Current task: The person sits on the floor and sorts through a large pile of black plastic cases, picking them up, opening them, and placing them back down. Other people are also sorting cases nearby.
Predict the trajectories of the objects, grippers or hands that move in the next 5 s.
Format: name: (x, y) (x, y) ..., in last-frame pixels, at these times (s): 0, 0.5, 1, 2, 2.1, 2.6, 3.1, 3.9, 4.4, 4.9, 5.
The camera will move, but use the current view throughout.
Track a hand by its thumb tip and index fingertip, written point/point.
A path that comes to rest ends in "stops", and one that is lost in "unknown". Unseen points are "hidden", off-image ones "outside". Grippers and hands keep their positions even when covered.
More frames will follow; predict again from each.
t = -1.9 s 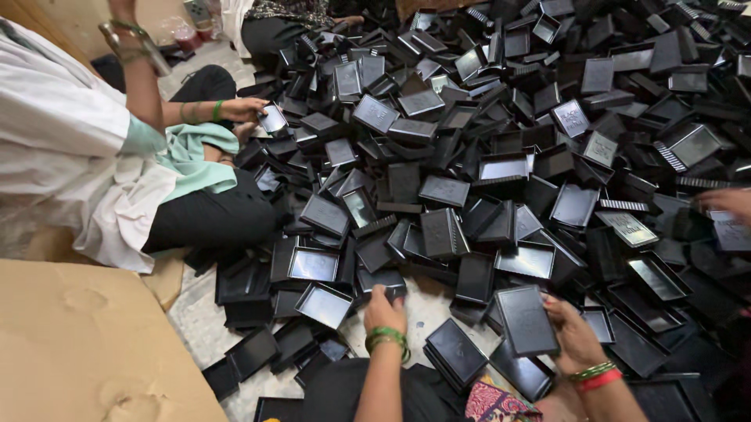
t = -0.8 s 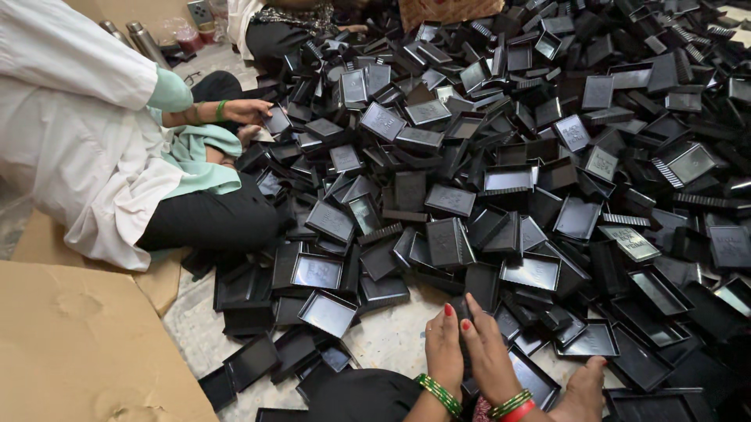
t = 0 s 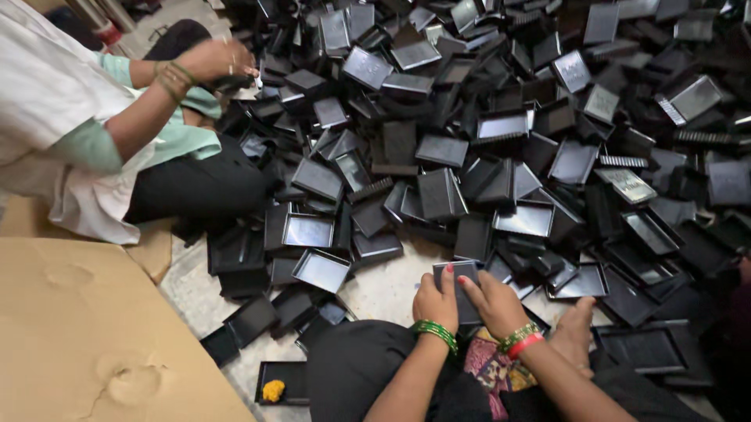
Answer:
black plastic case lid: (460, 291) (451, 306) (452, 326) (452, 326) (452, 326) (452, 326) (452, 326) (452, 326) hidden hidden hidden
black plastic case tray: (521, 325) (521, 325) (500, 326) (586, 269) (571, 270) (493, 258) (481, 255) hidden hidden hidden hidden
black plastic case lid: hidden hidden hidden (288, 275) (330, 272) (472, 261) (475, 258) (460, 282) (453, 320) (461, 326) (461, 326)
shiny black case tray: (320, 271) (320, 271) (323, 269) (405, 277) stops
black plastic case lid: hidden hidden hidden hidden hidden hidden hidden hidden (377, 244) (379, 226) (377, 228)
left hand: (450, 268)/(438, 285) (454, 294)/(422, 299) (338, 281)/(318, 273) (323, 292)/(322, 280) (325, 279)/(322, 266) (474, 272)/(452, 257) (485, 275)/(461, 252) (449, 260)/(452, 261) (437, 275)/(411, 280) (375, 241)/(371, 232) (369, 247)/(362, 236)
right hand: (461, 282)/(475, 291) (452, 298)/(465, 305) (523, 329)/(522, 316) (614, 264)/(569, 256) (600, 259)/(551, 254) (502, 257)/(487, 236) (497, 259)/(485, 235) (494, 272)/(476, 262) (465, 320)/(475, 319) (470, 286)/(474, 276) (474, 279)/(473, 271)

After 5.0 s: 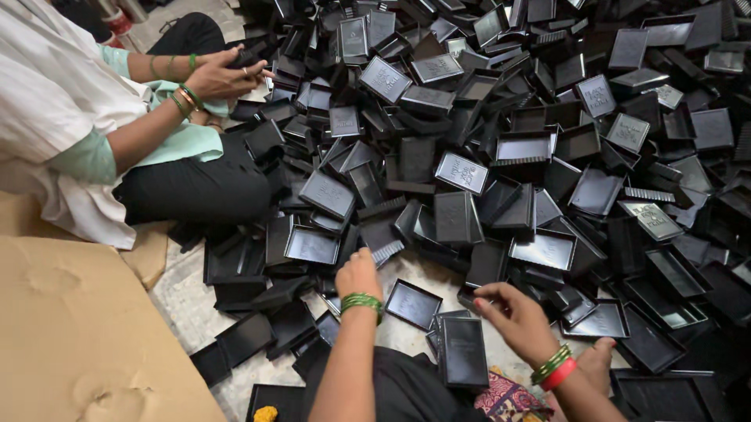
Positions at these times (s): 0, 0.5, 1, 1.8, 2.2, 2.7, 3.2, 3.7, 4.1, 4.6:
black plastic case lid: (381, 240) (469, 272) (429, 302) (463, 302) (482, 314) (462, 354) stops
black plastic case tray: hidden hidden hidden hidden hidden hidden (573, 304) (603, 321) (606, 318) (589, 309)
black plastic case lid: hidden hidden hidden hidden hidden hidden hidden (441, 210) (407, 208) (387, 185)
left hand: (372, 260)/(365, 248) (474, 315)/(459, 286) (422, 279)/(410, 274) (438, 288)/(451, 273) (481, 314)/(469, 315) (436, 325)/(408, 314) (409, 308)/(406, 280) (473, 228)/(458, 200) (441, 217)/(432, 203) (403, 217)/(389, 202)
right hand: (478, 301)/(478, 292) (463, 294)/(464, 280) (446, 323)/(439, 290) (461, 312)/(470, 269) (491, 295)/(490, 285) (486, 323)/(497, 320) (534, 327)/(544, 321) (612, 331)/(631, 298) (612, 332)/(634, 301) (600, 323)/(620, 294)

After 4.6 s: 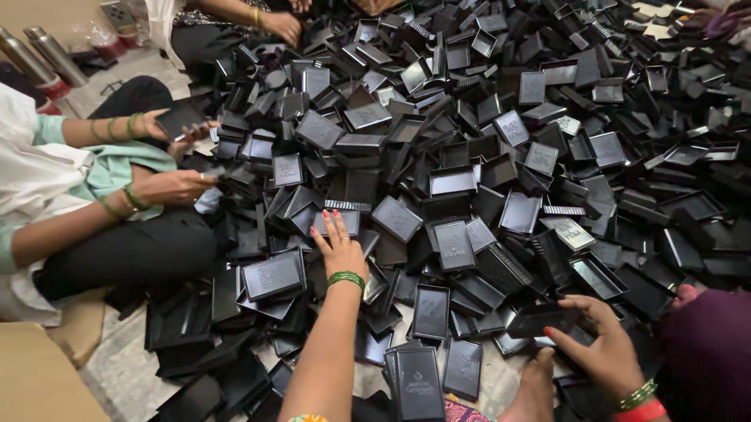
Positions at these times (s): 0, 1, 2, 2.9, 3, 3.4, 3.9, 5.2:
black plastic case tray: (542, 320) (459, 331) hidden hidden hidden hidden hidden hidden
black plastic case lid: (338, 224) (442, 331) (438, 363) (440, 393) (440, 393) (440, 393) (440, 393) hidden
black plastic case tray: hidden hidden (435, 299) (443, 317) (443, 315) (456, 296) (435, 286) (442, 313)
black plastic case lid: hidden hidden hidden hidden (390, 282) (412, 292) (415, 291) (434, 314)
left hand: (361, 252)/(346, 239) (442, 310)/(435, 292) (418, 319)/(423, 333) (401, 282)/(395, 276) (399, 281)/(391, 275) (392, 277)/(393, 266) (433, 295)/(392, 272) (440, 304)/(426, 279)
right hand: (554, 333)/(566, 302) (466, 311)/(458, 291) (462, 332)/(446, 316) (447, 324)/(468, 329) (452, 322)/(469, 327) (465, 292)/(476, 287) (441, 293)/(440, 271) (455, 306)/(444, 273)

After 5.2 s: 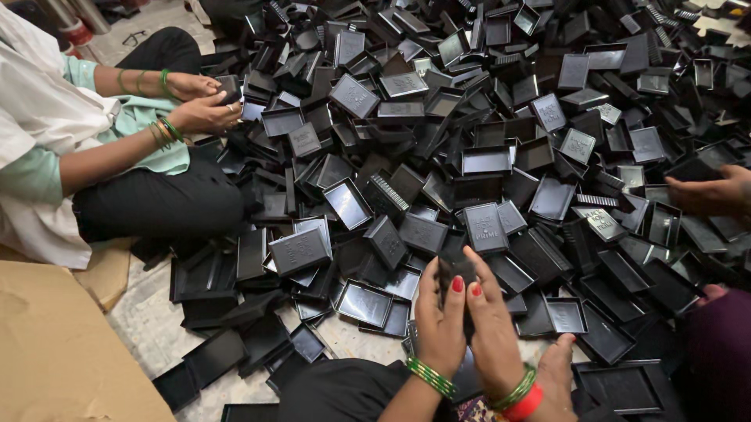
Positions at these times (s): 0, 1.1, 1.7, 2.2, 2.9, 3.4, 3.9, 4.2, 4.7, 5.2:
stack of closed black cases: hidden (427, 329) (432, 326) (255, 317) hidden hidden hidden hidden hidden hidden
black plastic case lid: hidden hidden hidden hidden hidden hidden (411, 250) (434, 261) (447, 331) (441, 326)
black plastic case tray: hidden hidden hidden hidden hidden hidden (657, 228) (596, 285) (457, 301) (453, 319)
left hand: (458, 284)/(444, 259) (418, 296)/(423, 304) (412, 293)/(435, 296) (216, 351)/(179, 300) (313, 256)/(279, 250) (455, 273)/(419, 242) (442, 275)/(409, 240) (456, 263)/(415, 222) (437, 277)/(427, 260) (423, 287)/(424, 281)
right hand: (475, 287)/(465, 253) (452, 314)/(433, 312) (440, 295)/(415, 302) (277, 285)/(254, 282) (376, 294)/(380, 271) (456, 272)/(464, 228) (630, 221)/(670, 210) (607, 279)/(607, 243) (448, 294)/(444, 262) (454, 307)/(450, 284)

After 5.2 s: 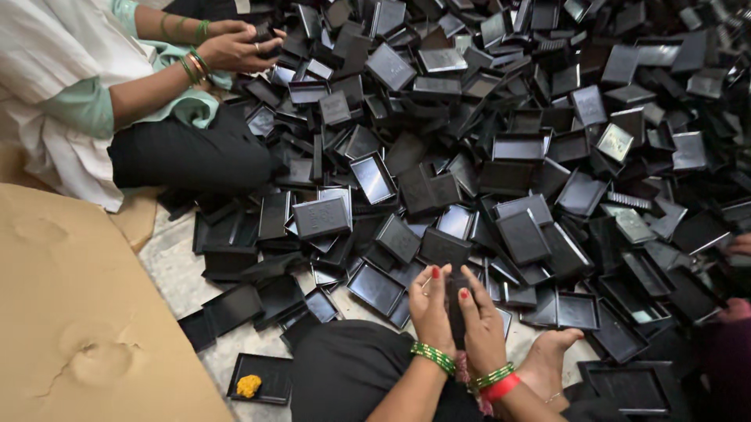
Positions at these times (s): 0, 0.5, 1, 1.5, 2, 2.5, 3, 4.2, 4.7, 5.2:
black plastic case lid: (455, 305) (457, 305) (454, 329) (447, 331) (447, 331) (447, 331) (447, 331) hidden hidden hidden
black plastic case tray: hidden hidden hidden (469, 270) (514, 297) (476, 252) (531, 291) (474, 296) hidden hidden
black plastic case lid: hidden hidden hidden hidden hidden hidden (424, 207) (458, 293) (455, 323) (444, 329)
left hand: (434, 270)/(436, 265) (444, 279)/(442, 274) (450, 276)/(428, 298) (447, 242)/(431, 234) (448, 238)/(449, 242) (456, 250)/(429, 241) (449, 256)/(430, 235) (460, 270)/(457, 263) (447, 268)/(428, 287) (424, 252)/(413, 234)
right hand: (463, 293)/(462, 270) (458, 295)/(450, 274) (455, 321)/(461, 324) (450, 274)/(472, 248) (504, 317)/(532, 273) (463, 257)/(477, 240) (522, 288)/(520, 265) (475, 304)/(472, 272) (459, 330)/(461, 313) (453, 309)/(467, 299)

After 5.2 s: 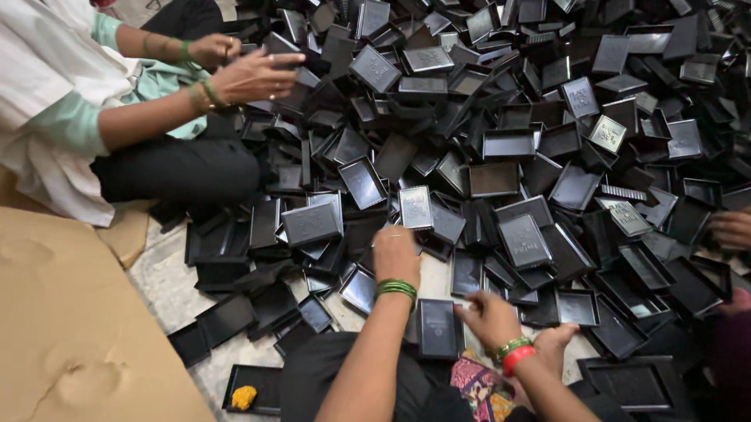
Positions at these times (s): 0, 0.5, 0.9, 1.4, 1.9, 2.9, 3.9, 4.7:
black plastic case lid: (415, 207) (418, 205) (382, 198) (393, 259) (426, 260) (460, 282) (485, 297) (500, 338)
black plastic case tray: hidden hidden hidden (528, 257) (510, 238) (488, 292) hidden hidden
left hand: (421, 252)/(410, 235) (432, 242)/(428, 239) (367, 197)/(360, 191) (369, 234)/(380, 235) (415, 240)/(394, 245) (473, 278)/(448, 246) (480, 278)/(467, 271) (487, 303)/(437, 272)
right hand: (453, 308)/(468, 297) (453, 276)/(466, 266) (530, 234)/(545, 231) (536, 227)/(549, 212) (515, 240)/(526, 222) (509, 282)/(473, 277) (498, 275)/(498, 260) (505, 315)/(510, 313)

